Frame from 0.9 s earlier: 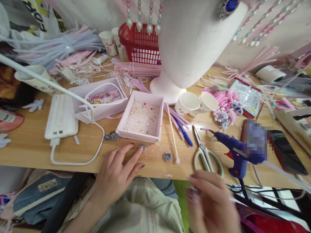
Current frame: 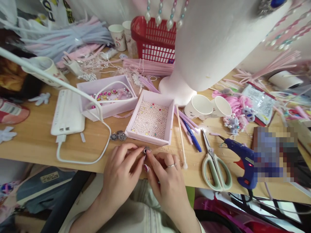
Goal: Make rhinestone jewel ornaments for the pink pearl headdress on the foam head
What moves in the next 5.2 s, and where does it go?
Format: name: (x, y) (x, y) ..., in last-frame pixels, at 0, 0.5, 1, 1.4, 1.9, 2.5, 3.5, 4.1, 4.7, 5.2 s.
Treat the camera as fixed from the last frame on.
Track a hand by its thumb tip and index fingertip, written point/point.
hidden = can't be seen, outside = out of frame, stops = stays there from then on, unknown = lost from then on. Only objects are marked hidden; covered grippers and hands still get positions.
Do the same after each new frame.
blue rhinestone ornament with silver rim: (146, 151) (146, 151) (148, 151) (147, 151) (146, 152) (145, 152) (145, 153) (144, 154) (146, 159) (146, 159)
left hand: (140, 155)/(143, 147) (140, 154)/(143, 147) (138, 161)/(146, 152) (139, 161)/(148, 151) (126, 166)/(136, 167) (133, 164)/(142, 157) (137, 157)/(141, 147) (134, 156)/(141, 149) (125, 171)/(138, 161) unknown
right hand: (149, 166)/(146, 151) (148, 167)/(145, 152) (163, 169)/(156, 170) (165, 168)/(160, 170) (148, 176)/(147, 153) (151, 172)/(150, 155) (152, 167)/(148, 152) (148, 169)/(147, 153) (160, 169)/(153, 158) unknown

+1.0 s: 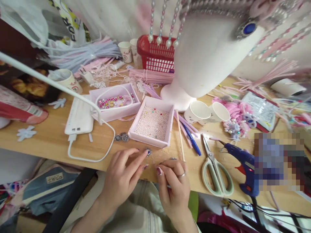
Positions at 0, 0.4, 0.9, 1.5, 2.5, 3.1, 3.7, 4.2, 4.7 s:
blue rhinestone ornament with silver rim: (148, 152) (147, 152) (146, 153) (146, 153) (146, 154) (145, 154) (146, 158) stops
left hand: (139, 162)/(147, 153) (140, 162)/(148, 152) (128, 164)/(136, 166) (134, 164)/(143, 157) (138, 158)/(142, 148) (135, 157)/(142, 150) (126, 169)/(139, 160) unknown
right hand: (162, 169)/(155, 170) (164, 169)/(159, 170) (148, 175)/(148, 154) (151, 173)/(150, 156) (152, 168)/(148, 153) (148, 170)/(147, 154) (159, 170)/(153, 159) unknown

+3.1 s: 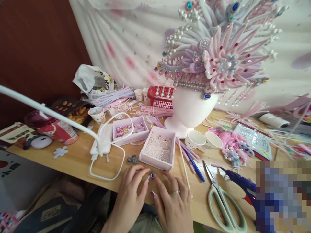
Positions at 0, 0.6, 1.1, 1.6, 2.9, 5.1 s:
left hand: (144, 178)/(150, 171) (137, 187)/(148, 178) (155, 148)/(173, 116) (136, 155)/(159, 122) unknown
right hand: (156, 193)/(154, 176) (165, 192)/(160, 180) unknown

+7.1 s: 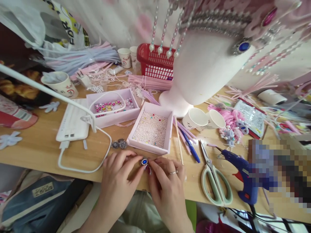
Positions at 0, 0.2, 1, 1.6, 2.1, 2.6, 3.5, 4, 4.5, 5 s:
right hand: (155, 171)/(148, 162) (152, 179)/(147, 168) (152, 176)/(146, 167) (153, 175)/(148, 167) (153, 175)/(150, 163) (150, 174)/(147, 161) (145, 180)/(144, 164) (146, 178)/(144, 164) (145, 178)/(144, 164) (150, 176)/(147, 163)

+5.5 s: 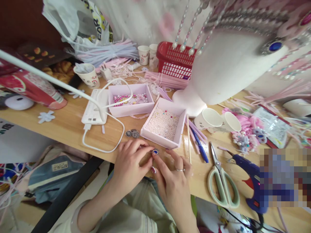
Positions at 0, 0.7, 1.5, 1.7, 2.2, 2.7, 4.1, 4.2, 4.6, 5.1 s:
blue rhinestone ornament with silver rim: (155, 152) (156, 152) (156, 154) (156, 154) (152, 172) (156, 171) (172, 181) (184, 189) (154, 164) (152, 159)
right hand: (158, 166)/(154, 154) (153, 168)/(155, 154) (170, 170)/(168, 171) (174, 170)/(169, 173) (178, 175)/(166, 164) (146, 191)/(147, 184) (247, 193)/(237, 164) (247, 192)/(221, 167) (229, 183)/(223, 176) (186, 168)/(182, 164)

